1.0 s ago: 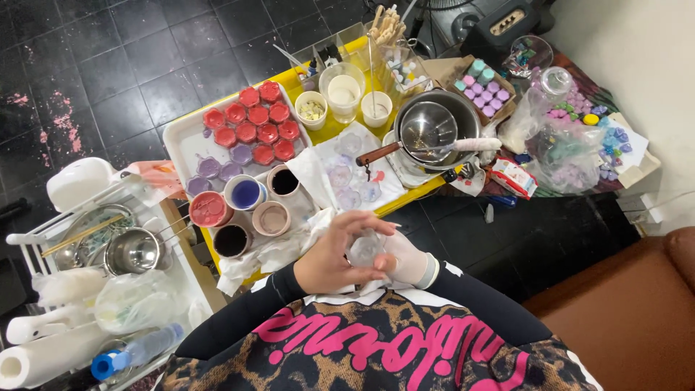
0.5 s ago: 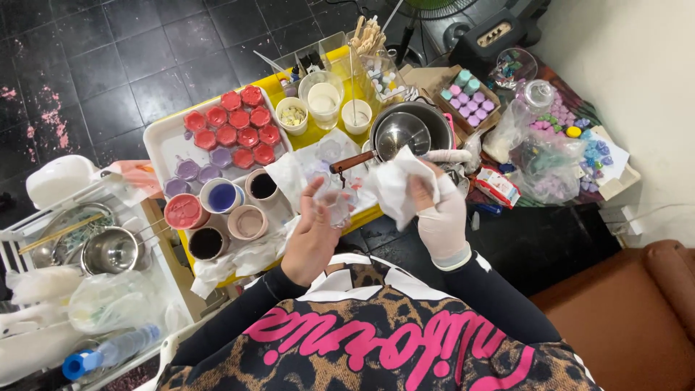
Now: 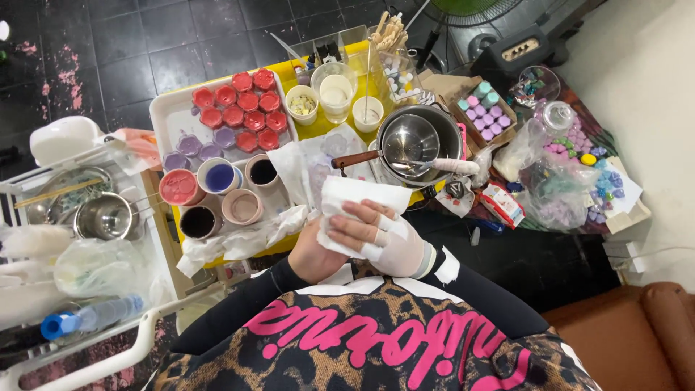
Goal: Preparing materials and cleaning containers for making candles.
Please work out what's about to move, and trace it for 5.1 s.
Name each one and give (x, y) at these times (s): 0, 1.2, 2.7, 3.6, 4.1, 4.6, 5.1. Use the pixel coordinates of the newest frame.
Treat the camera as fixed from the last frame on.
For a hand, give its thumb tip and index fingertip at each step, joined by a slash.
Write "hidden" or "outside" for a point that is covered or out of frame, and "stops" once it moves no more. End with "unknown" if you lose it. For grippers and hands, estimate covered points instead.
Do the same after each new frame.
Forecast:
small clear glass jar: hidden (321, 210) (309, 189) (303, 215) (305, 219) (303, 209) (302, 200)
white paper towel: (362, 209) (345, 199) (340, 149) (328, 200) (334, 208) (305, 189) (307, 174)
left hand: (332, 209)/(353, 207) (326, 224)/(330, 193) (307, 210)/(301, 150) (317, 233)/(306, 197) (313, 233)/(310, 192) (311, 222)/(318, 194) (273, 190)/(309, 189)
right hand: (357, 241)/(332, 228) (338, 204)/(330, 182) (349, 173)/(344, 157) (340, 197)/(321, 172) (326, 207)/(314, 179) (298, 249)/(284, 212) (301, 225)/(314, 167)

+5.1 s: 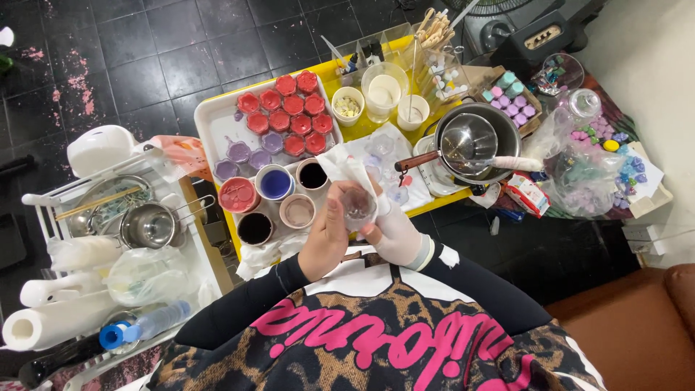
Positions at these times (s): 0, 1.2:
small clear glass jar: (357, 206) (354, 223)
white paper towel: (361, 180) (376, 253)
left hand: (331, 200)/(360, 195) (373, 242)/(354, 194)
right hand: (359, 233)/(365, 172) (366, 233)/(351, 206)

